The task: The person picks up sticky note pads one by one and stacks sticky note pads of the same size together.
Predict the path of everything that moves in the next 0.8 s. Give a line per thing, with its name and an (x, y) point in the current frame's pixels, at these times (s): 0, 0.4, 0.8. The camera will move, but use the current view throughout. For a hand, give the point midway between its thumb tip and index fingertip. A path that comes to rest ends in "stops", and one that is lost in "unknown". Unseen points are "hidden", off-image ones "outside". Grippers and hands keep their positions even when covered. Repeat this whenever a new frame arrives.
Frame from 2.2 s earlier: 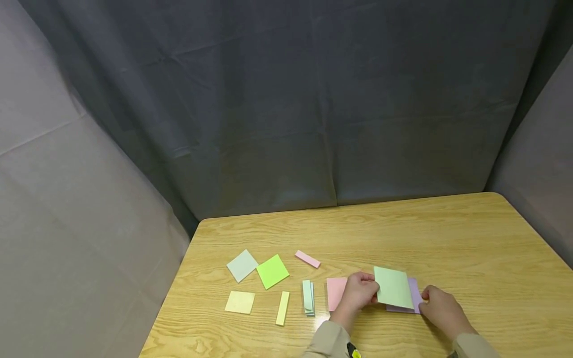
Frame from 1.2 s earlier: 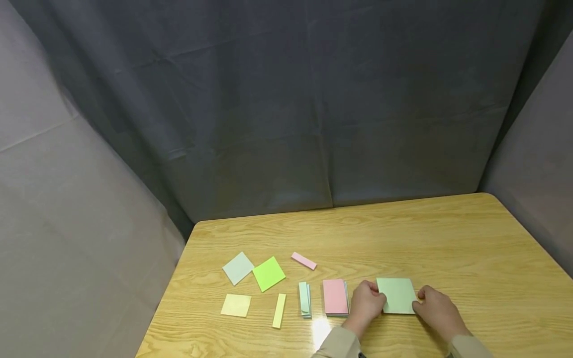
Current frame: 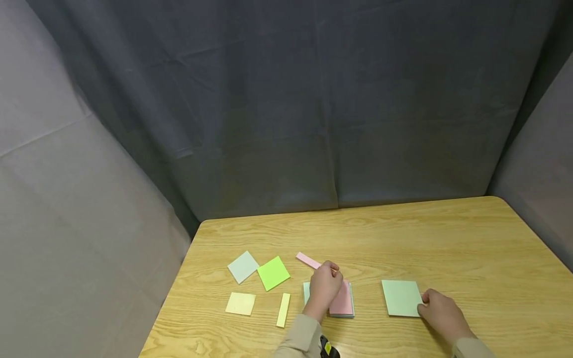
left hand: (346, 269) (333, 268) (315, 266)

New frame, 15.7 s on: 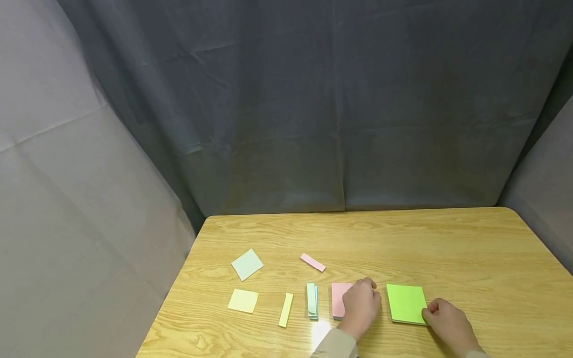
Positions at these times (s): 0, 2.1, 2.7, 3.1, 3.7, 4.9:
left hand: (382, 288) (318, 268) (299, 268) (288, 268) (263, 267) (265, 270)

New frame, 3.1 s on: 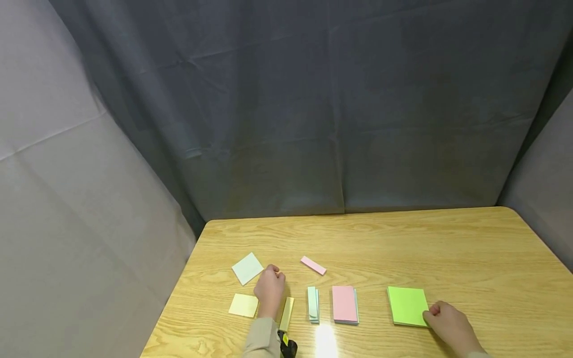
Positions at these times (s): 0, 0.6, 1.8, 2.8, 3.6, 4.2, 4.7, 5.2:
pale blue-white square sticky note pad: (248, 268) (248, 267) (254, 273) (260, 278) (262, 282) stops
left hand: (289, 271) (263, 271) (265, 274) (262, 278) (258, 283) (259, 284) stops

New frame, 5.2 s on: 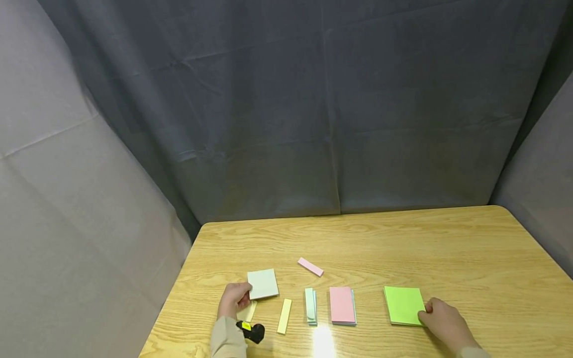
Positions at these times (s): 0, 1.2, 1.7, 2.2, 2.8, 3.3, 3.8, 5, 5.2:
pale blue-white square sticky note pad: (262, 284) (278, 273) (282, 270) (286, 266) (294, 265) (306, 265) (318, 264) (335, 268) (334, 268)
left hand: (259, 288) (274, 271) (278, 269) (282, 264) (290, 262) (301, 262) (312, 262) (328, 264) (328, 264)

